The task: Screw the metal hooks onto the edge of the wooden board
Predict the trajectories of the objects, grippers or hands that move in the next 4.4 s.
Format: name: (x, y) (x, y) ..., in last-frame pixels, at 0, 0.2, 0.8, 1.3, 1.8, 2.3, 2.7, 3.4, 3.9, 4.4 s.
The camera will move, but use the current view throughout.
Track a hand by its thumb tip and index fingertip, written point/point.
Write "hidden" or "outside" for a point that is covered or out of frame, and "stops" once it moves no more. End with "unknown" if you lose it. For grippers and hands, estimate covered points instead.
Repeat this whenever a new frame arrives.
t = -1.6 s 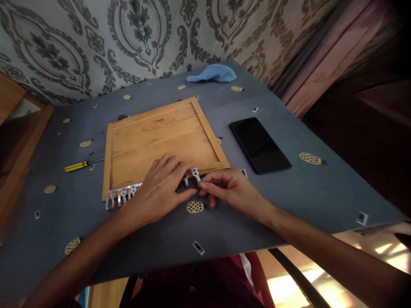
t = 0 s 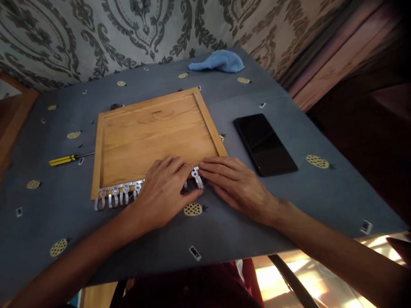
right hand: (209, 181)/(196, 173) (208, 182)/(195, 175) (207, 183)/(195, 178) (209, 182)/(192, 178) (209, 184)/(195, 180) stops

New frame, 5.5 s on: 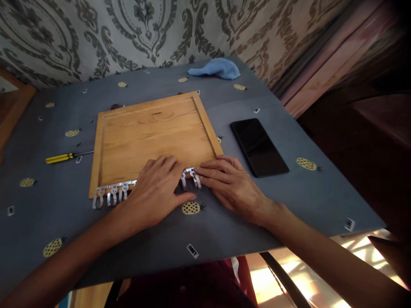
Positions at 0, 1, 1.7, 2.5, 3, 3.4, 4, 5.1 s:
left hand: (193, 195)/(184, 175) (197, 186)/(189, 175) (198, 187)/(191, 176) (198, 187)/(189, 175) (198, 188)/(192, 174) (199, 187)/(193, 176) (201, 190)/(192, 173) (199, 188)/(192, 177)

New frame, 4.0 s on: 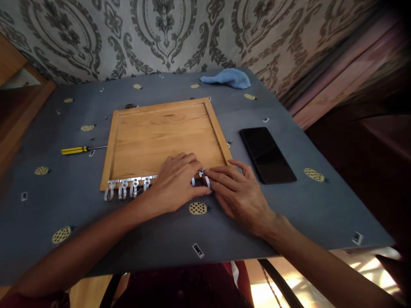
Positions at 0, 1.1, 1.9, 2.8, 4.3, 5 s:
left hand: (210, 191)/(201, 175) (208, 189)/(201, 178) (210, 191)/(203, 177) (208, 191)/(204, 174) (191, 201)/(184, 174) (188, 193)/(186, 177)
right hand: (212, 185)/(197, 181) (213, 186)/(200, 184) (221, 183)/(206, 181) (215, 185)/(206, 182) (216, 185)/(201, 184) (215, 186)/(200, 184)

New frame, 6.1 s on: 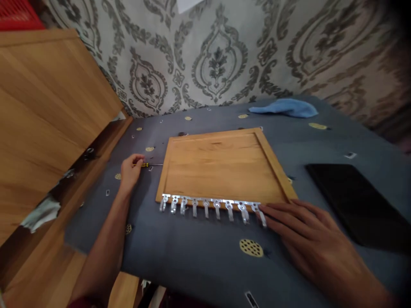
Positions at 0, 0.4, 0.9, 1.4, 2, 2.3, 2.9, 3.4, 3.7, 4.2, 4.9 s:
metal hook strip: (206, 204) (207, 204) (207, 204) (208, 202) (215, 207) (216, 207) (217, 207) (218, 206) (218, 206) (209, 203) (207, 202)
left hand: (148, 157)/(145, 155) (148, 161)/(144, 157) (151, 158)/(147, 154) (152, 157)/(148, 154) (257, 197)/(252, 201) (262, 199)/(253, 202) (261, 200)/(250, 202) (262, 202)/(251, 202) (263, 202)/(256, 202) (175, 170)/(173, 171) (140, 167)/(138, 159)

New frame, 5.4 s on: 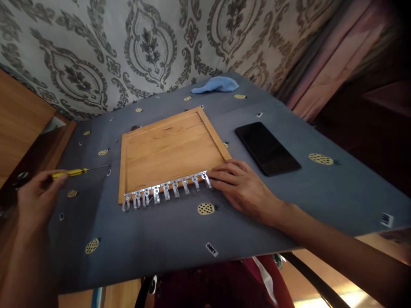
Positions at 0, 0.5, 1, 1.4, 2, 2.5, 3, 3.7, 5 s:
yellow and black screwdriver: (78, 171) (119, 164) (205, 150) (206, 152) (207, 150) (208, 153) (207, 153) (205, 149) (197, 147)
metal hook strip: (166, 187) (171, 185) (187, 185) (188, 187) (188, 187) (172, 187) (171, 189) (169, 187) (167, 187)

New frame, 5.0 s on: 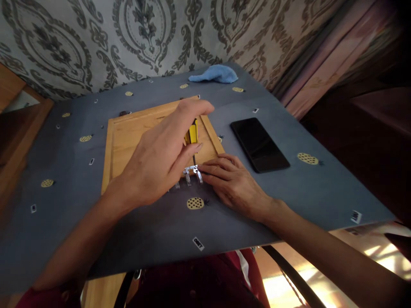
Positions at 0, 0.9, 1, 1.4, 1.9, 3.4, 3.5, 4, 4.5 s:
yellow and black screwdriver: (193, 137) (200, 141) (200, 140) (199, 140) (198, 141) (196, 144) (196, 145) (192, 144) (186, 137)
left hand: (195, 143)/(217, 112) (198, 146)/(216, 127) (197, 146)/(215, 125) (200, 143)/(215, 129) (200, 143)/(212, 130) (194, 145)/(218, 135) (191, 147)/(218, 134) (197, 145)/(208, 134) (187, 143)/(208, 119)

